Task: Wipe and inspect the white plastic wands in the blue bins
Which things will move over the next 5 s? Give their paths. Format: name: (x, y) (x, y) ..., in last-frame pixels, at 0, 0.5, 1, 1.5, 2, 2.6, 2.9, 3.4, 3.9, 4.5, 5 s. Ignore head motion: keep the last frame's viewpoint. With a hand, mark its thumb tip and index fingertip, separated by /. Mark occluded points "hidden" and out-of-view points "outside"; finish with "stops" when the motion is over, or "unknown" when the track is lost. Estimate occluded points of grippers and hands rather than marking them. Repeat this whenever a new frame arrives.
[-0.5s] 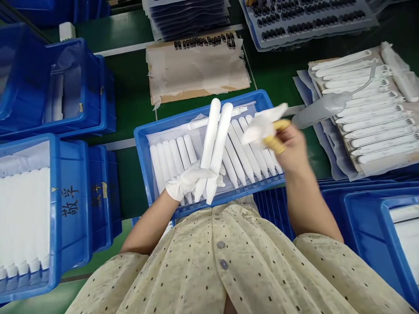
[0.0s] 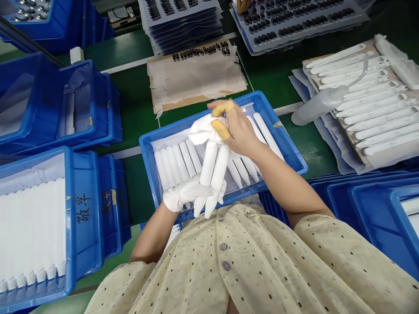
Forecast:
white plastic wand: (208, 168) (200, 160) (204, 167) (200, 167) (193, 162) (176, 145) (190, 144) (187, 143) (187, 144) (182, 150) (176, 155)
white plastic wand: (219, 172) (215, 159) (218, 171) (216, 172) (213, 162) (208, 141) (204, 146) (206, 141) (202, 143) (201, 144) (210, 159)
white wiping cloth: (204, 130) (242, 100) (205, 130) (263, 132) (304, 134) (307, 148) stops
left hand: (220, 195)/(225, 191) (214, 190)/(219, 183) (220, 199)/(223, 192) (211, 201)/(219, 194) (209, 194)/(222, 188) (180, 143)/(188, 147) (193, 148)/(192, 145) (186, 148)/(191, 141) (187, 149)/(190, 143) (179, 151)/(199, 152) (173, 144)/(183, 147)
right hand: (211, 122)/(208, 119) (255, 83)/(243, 84) (193, 138)/(187, 130) unknown

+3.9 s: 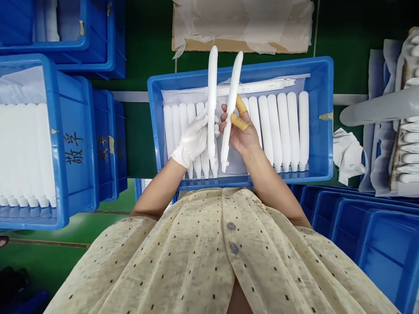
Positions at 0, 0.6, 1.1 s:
white plastic wand: (212, 106) (208, 113) (197, 118)
white plastic wand: (231, 111) (232, 113) (230, 134)
left hand: (210, 113)/(216, 107) (206, 114)/(227, 122) (195, 101)/(208, 109)
right hand: (228, 107)/(231, 94) (225, 127)/(227, 103) (229, 126)/(233, 112)

